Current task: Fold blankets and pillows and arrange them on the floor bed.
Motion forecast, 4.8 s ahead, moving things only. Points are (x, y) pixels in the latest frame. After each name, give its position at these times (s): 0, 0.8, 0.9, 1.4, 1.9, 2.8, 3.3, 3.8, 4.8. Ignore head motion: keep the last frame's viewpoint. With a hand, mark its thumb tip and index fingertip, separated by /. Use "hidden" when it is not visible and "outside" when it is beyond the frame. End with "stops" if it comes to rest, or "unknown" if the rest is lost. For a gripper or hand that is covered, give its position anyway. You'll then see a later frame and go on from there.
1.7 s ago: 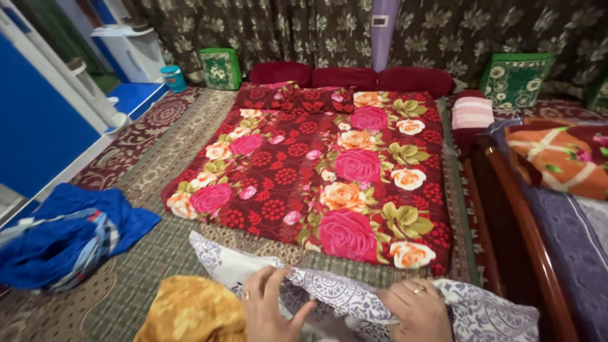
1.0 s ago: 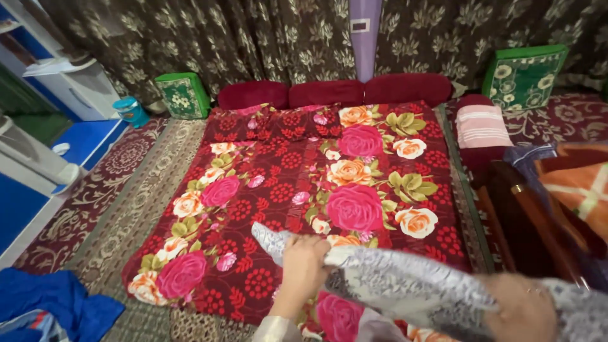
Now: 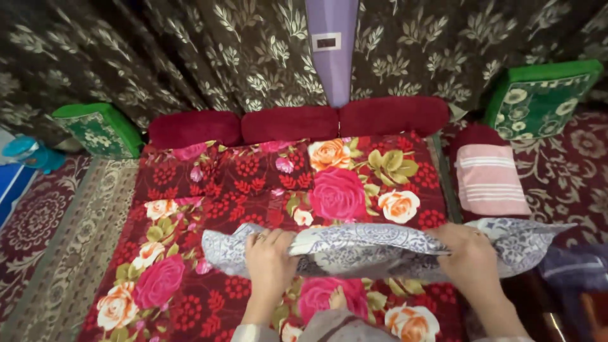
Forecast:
white patterned pillow: (371, 250) (352, 134) (349, 130) (350, 131) (341, 137) (334, 131) (334, 140) (336, 130) (343, 134)
red floral pillow: (264, 168) (264, 168) (264, 168) (264, 168) (264, 168) (264, 168) (264, 168) (264, 168) (266, 131)
left hand: (294, 254)/(294, 239) (314, 111)/(309, 98) (319, 112)/(313, 98) (315, 147)/(310, 142) (307, 151)/(302, 148) (283, 124)/(281, 125) (281, 133)/(272, 138) (274, 142)/(260, 139) (300, 137)/(287, 129)
right hand: (447, 250)/(432, 232) (379, 105)/(378, 92) (373, 112)/(372, 103) (365, 132)/(365, 129) (361, 135)/(361, 135) (374, 116)/(379, 113) unknown

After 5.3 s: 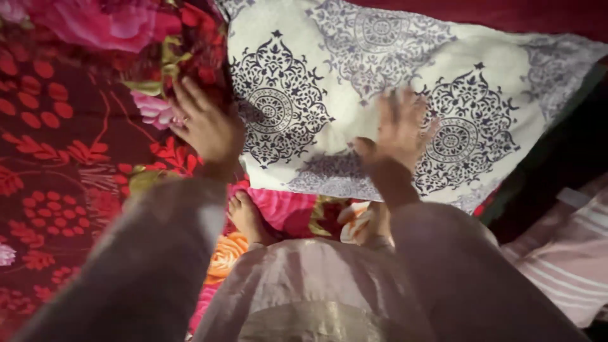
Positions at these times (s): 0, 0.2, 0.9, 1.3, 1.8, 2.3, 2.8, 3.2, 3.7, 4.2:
red floral pillow: (95, 85) (35, 117) stops
left hand: (236, 110)/(185, 91) (260, 104)/(210, 68) (215, 210)/(166, 198) (163, 271)/(125, 259) (67, 274)/(34, 277) outside outside outside outside outside
right hand: (352, 140)/(383, 94) (366, 139)/(420, 87) (255, 195)/(264, 131) (223, 208)/(210, 142) (131, 169)/(126, 119) outside outside outside/(11, 33) (17, 26)/(41, 17) outside/(7, 56)

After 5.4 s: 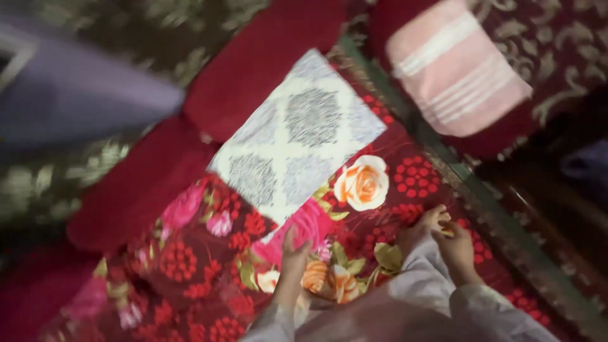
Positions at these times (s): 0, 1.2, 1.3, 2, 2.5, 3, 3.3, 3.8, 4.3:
maroon bolster with pink striped towel: (458, 68) outside outside (372, 25) (381, 69) (381, 69) (381, 69) hidden hidden
left hand: (307, 244)/(292, 227) outside outside (211, 12)/(188, 15) (513, 118)/(517, 72) outside outside outside unknown
right hand: (431, 232)/(440, 222) outside outside outside/(582, 2) (579, 192)/(569, 191) outside outside outside unknown

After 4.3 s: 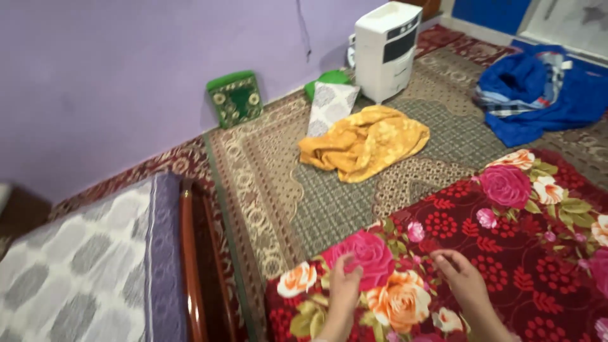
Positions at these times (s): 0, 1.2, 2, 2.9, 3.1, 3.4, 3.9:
white patterned pillow: (331, 107) (331, 107) (331, 107) (331, 107) (331, 107) (360, 99) (366, 108)
left hand: (359, 268)/(353, 255) (309, 105)/(307, 104) (306, 61)/(306, 60) (313, 36)/(315, 38) (313, 40)/(314, 42) (318, 53)/(320, 55) (317, 65)/(319, 67)
right hand: (439, 258)/(433, 255) (351, 94)/(350, 96) (343, 55)/(343, 56) (338, 47)/(341, 49) (334, 55)/(337, 57) (338, 73)/(339, 76) (343, 82)/(345, 84)

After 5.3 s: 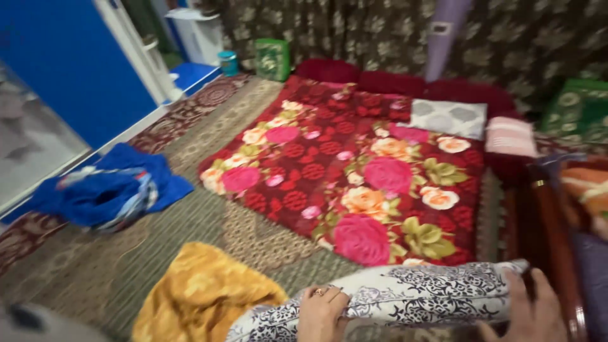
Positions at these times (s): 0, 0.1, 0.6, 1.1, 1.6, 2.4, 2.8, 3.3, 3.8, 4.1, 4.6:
white patterned pillow: (389, 296) (409, 272) (433, 214) (466, 153) (481, 109) (499, 70) (491, 80) (481, 73) stops
left hand: (348, 318)/(344, 305) (370, 283)/(369, 269) (409, 177)/(407, 169) (455, 104)/(460, 98) (454, 84)/(454, 69) (474, 44)/(474, 40) (471, 52)/(471, 49) (466, 43)/(469, 39) (466, 37)/(467, 33) (455, 37)/(454, 31) (434, 57)/(430, 51)
right hand: (480, 320)/(505, 273) (474, 298)/(492, 248) (475, 188)/(481, 179) (513, 128)/(520, 122) (525, 61)/(530, 55) (544, 33)/(543, 31) (532, 48)/(532, 48) (516, 58)/(518, 49) (482, 61)/(480, 55) (464, 52)/(461, 45) (419, 67)/(412, 62)

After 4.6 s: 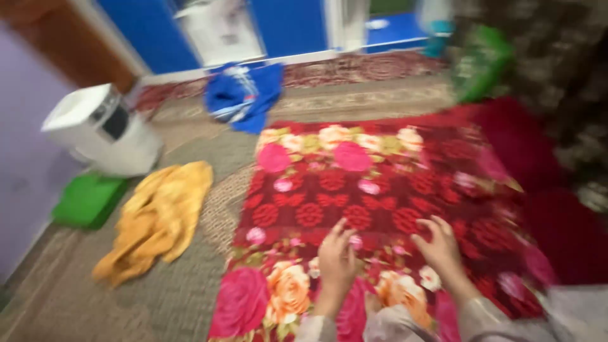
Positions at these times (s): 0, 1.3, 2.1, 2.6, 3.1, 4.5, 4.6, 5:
yellow blanket: (160, 220) (160, 220) (160, 220) (160, 220) (152, 225) (81, 204) (77, 205) (86, 182)
left hand: (352, 245)/(354, 231) (74, 201)/(67, 197) (75, 204)/(69, 203) (48, 222)/(47, 222) (93, 235)/(93, 236) (17, 176)/(20, 174) (41, 178)/(23, 171) (23, 169)/(15, 166)
right hand: (414, 237)/(421, 221) (129, 176)/(128, 170) (98, 176)/(96, 175) (96, 196)/(96, 196) (123, 227)/(121, 230) (30, 168)/(28, 164) (18, 168)/(14, 163) outside

